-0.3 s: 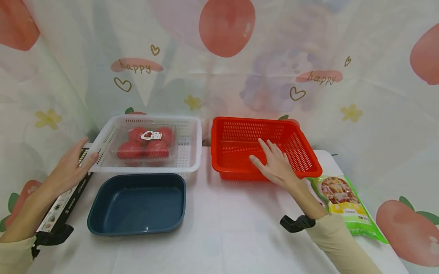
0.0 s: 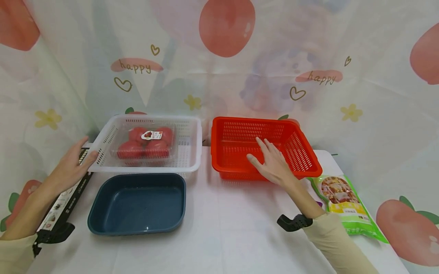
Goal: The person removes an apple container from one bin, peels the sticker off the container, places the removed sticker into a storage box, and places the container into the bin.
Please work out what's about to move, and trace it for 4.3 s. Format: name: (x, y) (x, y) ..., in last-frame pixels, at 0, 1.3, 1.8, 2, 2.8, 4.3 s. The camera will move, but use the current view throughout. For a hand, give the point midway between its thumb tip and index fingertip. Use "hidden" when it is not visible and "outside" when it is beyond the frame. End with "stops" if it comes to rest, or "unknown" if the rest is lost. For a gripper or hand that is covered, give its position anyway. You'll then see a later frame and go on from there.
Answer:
left hand: (101, 143) (109, 139) (113, 139) (116, 139) (122, 138) (129, 135)
right hand: (260, 147) (241, 139) (232, 140) (226, 142) (209, 142) (195, 149)

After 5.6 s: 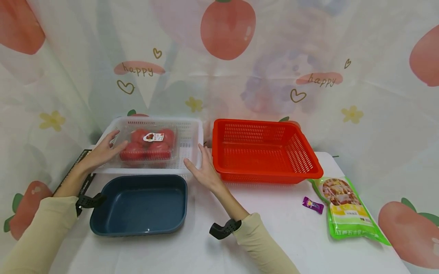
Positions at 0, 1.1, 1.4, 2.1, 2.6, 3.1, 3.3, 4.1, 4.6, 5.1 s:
left hand: (132, 136) (135, 135) (136, 136) (138, 139) (139, 140) (138, 140) (140, 140) (142, 140) (143, 139) (140, 136)

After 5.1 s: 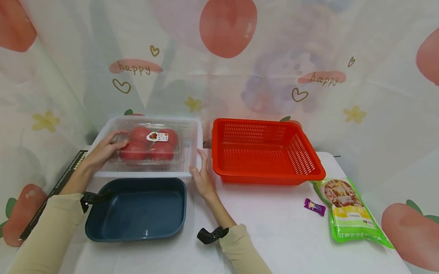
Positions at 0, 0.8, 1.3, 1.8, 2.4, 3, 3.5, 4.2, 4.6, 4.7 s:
clear plastic apple container: (148, 144) (143, 136) (141, 132) (138, 133) (138, 135) (136, 143) (138, 147) (147, 155) stops
white fruit label sticker: (158, 137) (152, 126) (148, 122) (145, 123) (146, 125) (145, 131) (146, 135) (158, 145) stops
left hand: (137, 137) (129, 132) (124, 129) (119, 129) (118, 131) (114, 137) (112, 141) (123, 149) stops
right hand: (202, 157) (202, 157) (203, 155) (203, 155) (202, 154) (202, 152) (204, 147) (204, 143) (203, 142) (198, 144)

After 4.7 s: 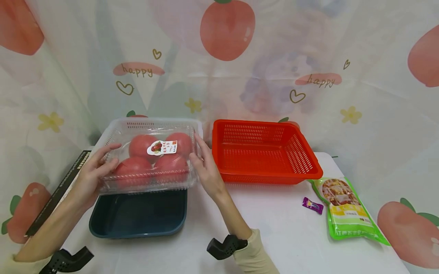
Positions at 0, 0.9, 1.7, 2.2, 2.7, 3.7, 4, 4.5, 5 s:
clear plastic apple container: (150, 158) (185, 177) (215, 192) (231, 203) (239, 206) (251, 214) (254, 215) stops
white fruit label sticker: (163, 148) (197, 164) (227, 180) (243, 190) (250, 194) (263, 204) stops
left hand: (129, 152) (162, 166) (194, 185) (211, 197) (220, 201) (236, 209) (239, 209) stops
right hand: (201, 145) (230, 163) (258, 180) (274, 191) (280, 195) (293, 205) stops

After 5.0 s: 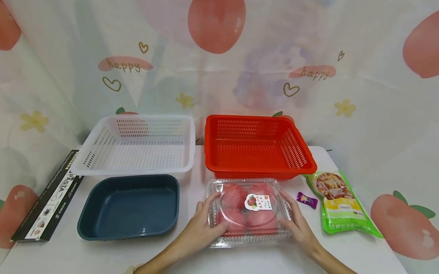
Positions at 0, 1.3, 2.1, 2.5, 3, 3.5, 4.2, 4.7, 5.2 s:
left hand: (233, 207) (231, 203) (276, 203) (273, 194) stops

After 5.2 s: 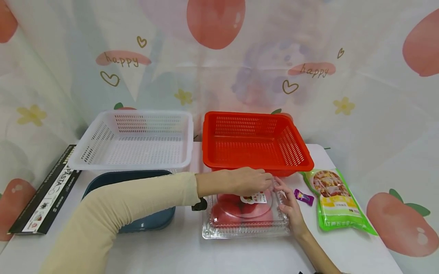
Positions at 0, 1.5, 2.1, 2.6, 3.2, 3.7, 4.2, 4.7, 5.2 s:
left hand: (272, 190) (267, 193) (266, 193) (264, 192) (265, 196) (265, 195) stops

